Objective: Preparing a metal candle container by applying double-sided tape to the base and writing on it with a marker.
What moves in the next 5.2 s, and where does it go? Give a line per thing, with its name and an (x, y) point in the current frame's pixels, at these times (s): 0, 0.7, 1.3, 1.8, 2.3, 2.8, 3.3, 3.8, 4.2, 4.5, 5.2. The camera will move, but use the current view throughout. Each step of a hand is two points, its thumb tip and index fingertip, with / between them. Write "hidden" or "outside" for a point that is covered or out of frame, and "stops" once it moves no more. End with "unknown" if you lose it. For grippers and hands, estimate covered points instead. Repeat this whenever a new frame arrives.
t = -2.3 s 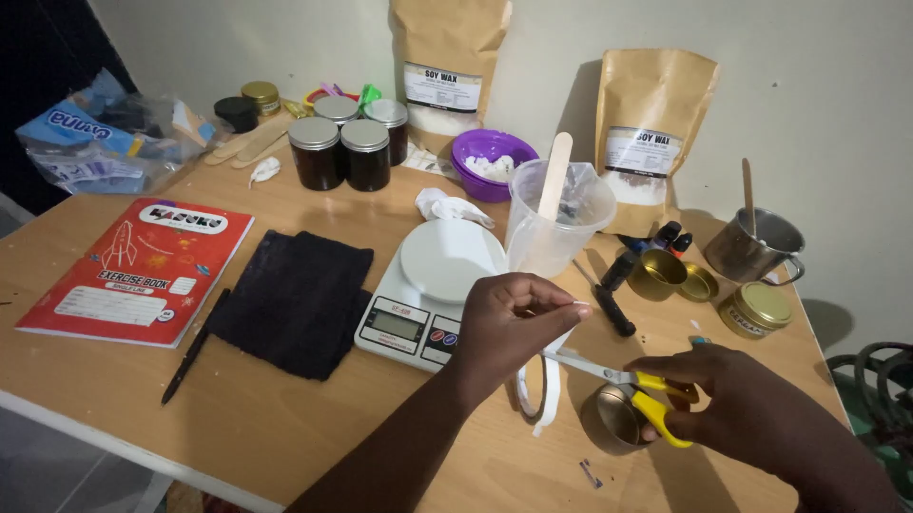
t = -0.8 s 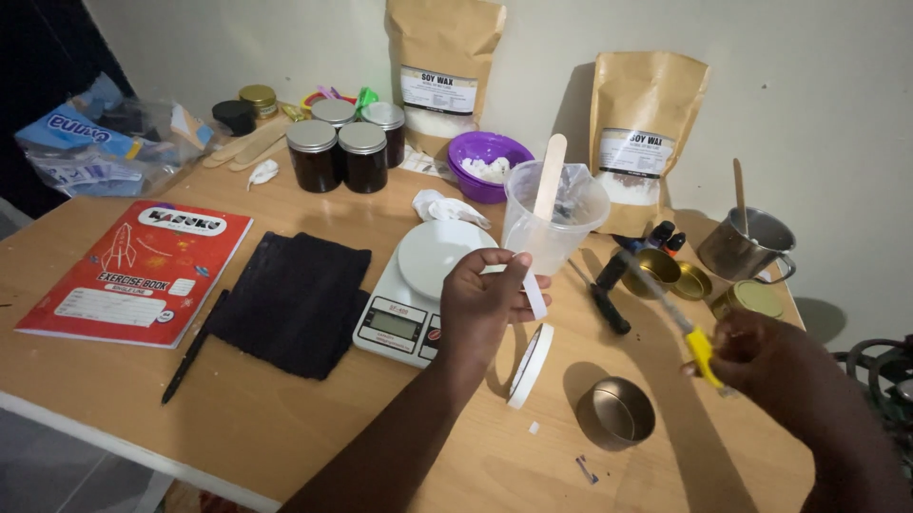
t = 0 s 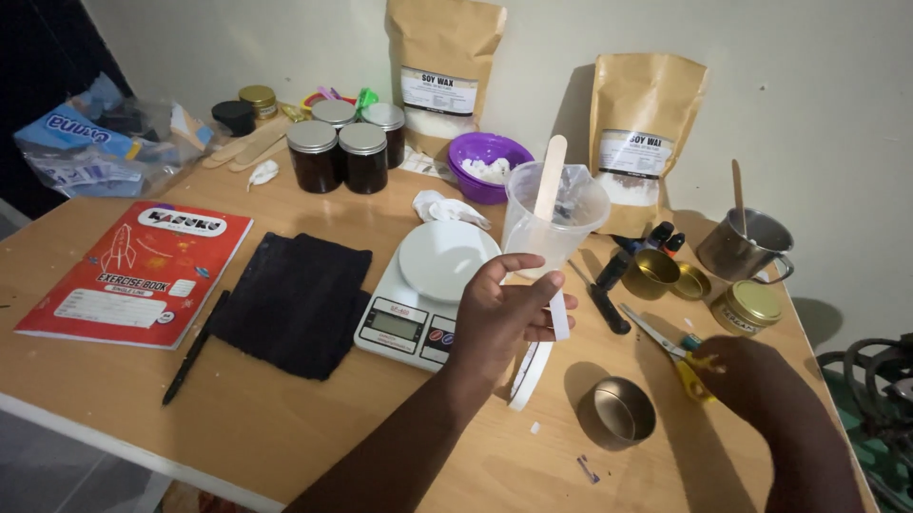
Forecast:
yellow-handled scissors: (676, 356) (738, 375) (738, 375) (738, 375) (738, 375) (738, 375) (738, 375) (738, 375) hidden hidden hidden
white tape roll: (529, 370) (567, 324) (583, 314) stops
white strip of tape: (559, 313) (559, 312) (562, 309) (542, 292) (549, 296) (571, 325) (581, 391) (579, 400) (636, 355) (622, 351) (614, 326)
bronze metal candle tin: (618, 412) (618, 412) (603, 394) (599, 328) (580, 368) (586, 364) stops
left hand: (558, 275)/(543, 265) (558, 273)/(544, 264) (556, 277)/(547, 282) (532, 257)/(529, 275) (540, 263)/(535, 280) (578, 303)/(587, 304) (604, 358)/(599, 388) (606, 373)/(618, 392) (597, 341)/(613, 358) (604, 345)/(598, 330) (599, 346)/(590, 331)
right hand: (701, 368)/(694, 366) (594, 327)/(599, 321) (600, 433)/(594, 373) (594, 349)/(589, 295) (562, 365)/(568, 368) (608, 338)/(599, 326) (612, 365)/(597, 345) (609, 374)/(614, 375) (640, 349)/(658, 350) (617, 349)/(650, 344) (614, 330)/(642, 316)

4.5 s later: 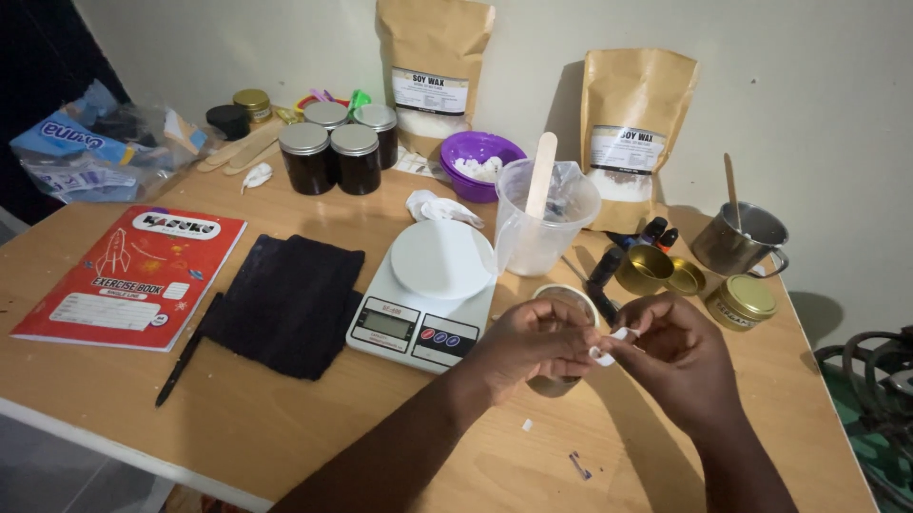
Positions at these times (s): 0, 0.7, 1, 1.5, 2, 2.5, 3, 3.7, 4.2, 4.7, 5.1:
white strip of tape: (609, 346) (601, 321) (616, 316) (637, 307) (625, 307) (606, 311) (612, 312) (608, 315) (601, 319) (598, 319) (598, 327)
bronze metal candle tin: (552, 380) (552, 380) (559, 361) (564, 359) (573, 315) (577, 312) (580, 307) (576, 304) (571, 309) (571, 309) (575, 315)
left hand: (590, 340)/(585, 326) (586, 342)/(577, 326) (570, 402)/(578, 336) (549, 380)/(540, 396) (558, 306)/(562, 306) (576, 331)/(578, 316) (582, 334)/(584, 321) (591, 337)/(581, 328) (587, 342)/(578, 330) (581, 341)/(574, 329) (576, 348)/(577, 334)
right hand: (604, 345)/(636, 339) (602, 325)/(630, 310) (606, 317)/(644, 308) (628, 309)/(667, 300) (612, 318)/(658, 304) (591, 327)/(634, 308) (595, 325)/(640, 313) (590, 328)/(631, 316) (590, 331)/(628, 317) (592, 330)/(632, 317) (615, 324)/(657, 317)

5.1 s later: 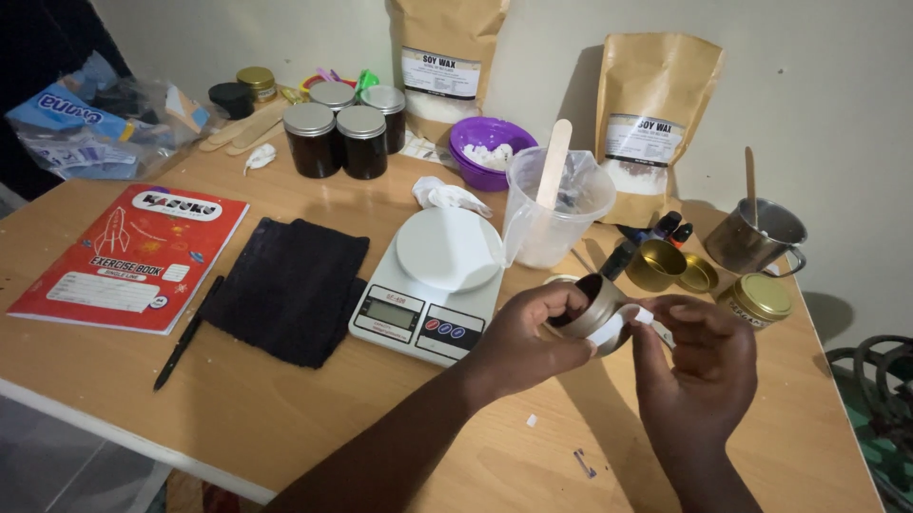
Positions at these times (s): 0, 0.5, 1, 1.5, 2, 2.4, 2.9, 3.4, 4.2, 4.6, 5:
white strip of tape: (615, 325) (620, 332) (616, 343) (635, 309) (601, 320) (621, 315) (631, 308) (637, 309) (603, 307) (604, 313) (614, 318)
bronze metal candle tin: (592, 312) (600, 318) (601, 327) (626, 303) (601, 311) (617, 309) (627, 302) (633, 303) (613, 302) stops
left hand: (590, 346)/(591, 331) (596, 352)/(599, 331) (591, 358)/(594, 346) (572, 311)/(565, 231) (583, 308)/(591, 284) (570, 283)/(566, 254) unknown
right hand: (633, 322)/(678, 317) (652, 308)/(698, 315) (641, 311)/(665, 293) (672, 303)/(629, 264) (636, 313)/(618, 280) (684, 312)/(630, 278) (694, 306)/(638, 272) (697, 303)/(646, 272) (642, 305)/(638, 271) (641, 302)/(631, 263) (668, 299)/(632, 267)

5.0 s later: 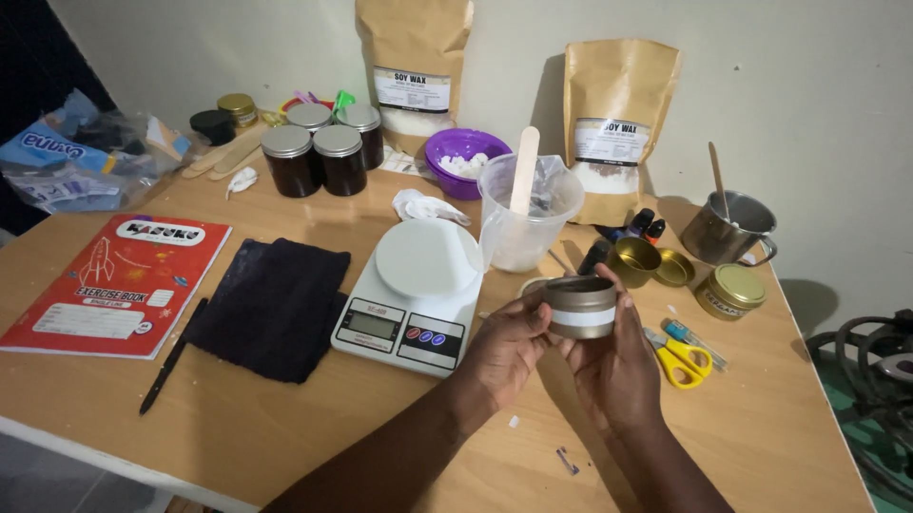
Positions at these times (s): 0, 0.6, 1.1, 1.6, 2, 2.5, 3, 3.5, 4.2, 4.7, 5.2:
white strip of tape: (582, 318) (576, 319) (585, 321) (553, 320) (589, 324) (585, 315) (496, 245) (496, 245) (510, 253) (508, 251) (551, 297)
bronze metal candle tin: (581, 308) (569, 315) (584, 314) (568, 311) (583, 315) (584, 310) (510, 257) (515, 264) (528, 268) (526, 266) (549, 288)
left hand: (546, 306)/(568, 287) (569, 309)/(569, 295) (557, 305)/(569, 293) (578, 319)/(568, 293) (562, 310)/(570, 289) (566, 326)/(555, 270) (524, 277)/(498, 257) (522, 282)/(505, 270) (536, 284)/(523, 279) (538, 282)/(513, 272) (540, 308)/(536, 279)
right hand: (630, 297)/(597, 268) (613, 311)/(587, 285) (626, 308)/(595, 282) (625, 310)/(598, 285) (627, 307)/(598, 283) (618, 299)/(584, 289) (579, 320)/(587, 306) (517, 412)/(509, 398) (531, 432)/(526, 436) (570, 342)/(568, 335) (602, 311)/(597, 299)

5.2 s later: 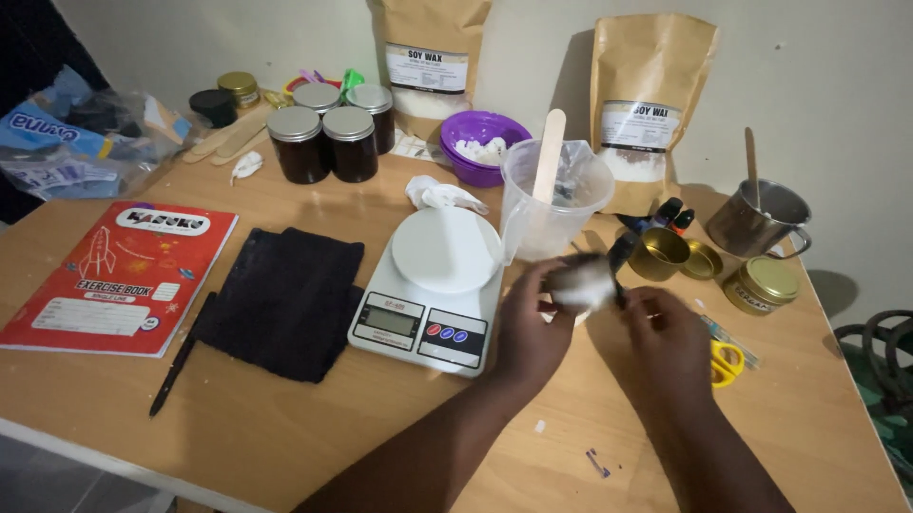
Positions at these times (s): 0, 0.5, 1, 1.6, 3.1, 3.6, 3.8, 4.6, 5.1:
white strip of tape: (582, 294) (589, 302) (584, 300) (624, 339) (621, 344) (621, 341) (616, 331) (564, 283) (568, 284)
bronze metal candle tin: (581, 284) (591, 289) (585, 293) (631, 348) (626, 350) (624, 347) (620, 335) (570, 276) (574, 279)
clear plastic jug with wooden stick: (553, 198) (553, 198) (553, 198) (553, 198) (557, 163) (544, 199) stops
left hand: (570, 304)/(566, 274) (578, 308)/(570, 263) (602, 320)/(562, 259) (638, 385)/(582, 362) (639, 387)/(583, 363) (634, 384)/(582, 365) (631, 367)/(578, 349) (595, 294)/(549, 263) (599, 299)/(558, 281)
right hand: (635, 308)/(630, 295) (679, 299)/(653, 274) (600, 319)/(615, 272) (652, 283)/(651, 278) (625, 159)/(609, 175) (604, 193)/(594, 214) (607, 172)/(606, 206) (564, 209)/(556, 200) (596, 222)/(581, 209)

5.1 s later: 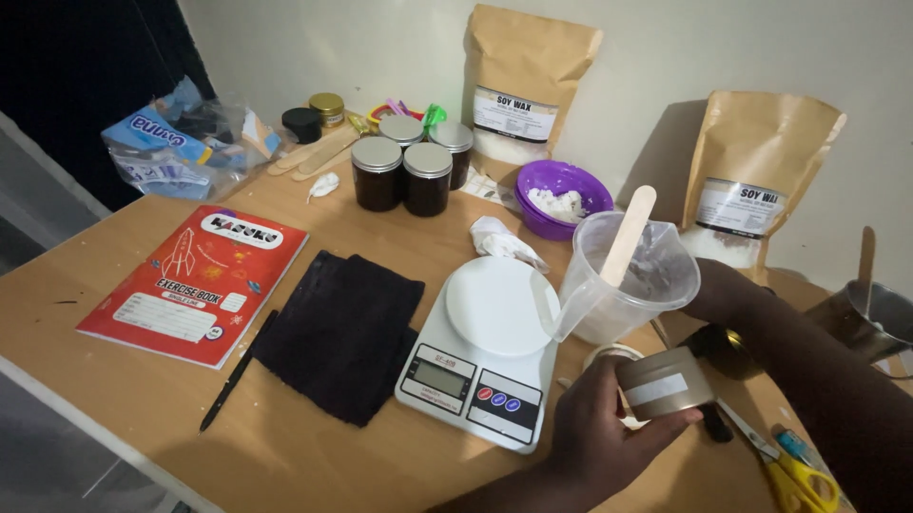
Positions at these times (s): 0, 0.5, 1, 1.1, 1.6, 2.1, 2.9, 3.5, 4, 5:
white strip of tape: (656, 388) (656, 389) (651, 384) (652, 386) (639, 381) (647, 372) (625, 369) (628, 358) (628, 354) (622, 353)
bronze metal candle tin: (663, 383) (662, 385) (658, 382) (660, 382) (644, 373) (659, 375) (624, 362) (636, 353) (636, 351) (629, 349)
black marker: hidden hidden (776, 314) outside (877, 425) (720, 415) (672, 353) (767, 446) (694, 471) (684, 468)
black marker cap: hidden hidden hidden hidden hidden (686, 447) (673, 470) (673, 470) hidden hidden
brown soy wax pouch: (753, 188) (777, 186) (750, 201) stops
left hand: (694, 416)/(642, 379) (693, 420)/(641, 385) (688, 418)/(635, 388) (686, 415)/(638, 387) (669, 406)/(629, 361) (684, 407)/(653, 375) (651, 384)/(611, 335) (663, 386)/(605, 320) (655, 384)/(604, 336) (652, 380)/(599, 337)
right hand: (668, 294)/(652, 277) (696, 307)/(668, 286) (803, 322)/(789, 320) (882, 342)/(902, 329) (860, 440)/(859, 432) (710, 457)/(706, 464) (673, 397)/(683, 408) (725, 436)/(721, 422) (666, 431)/(672, 464) (650, 460)/(639, 423)

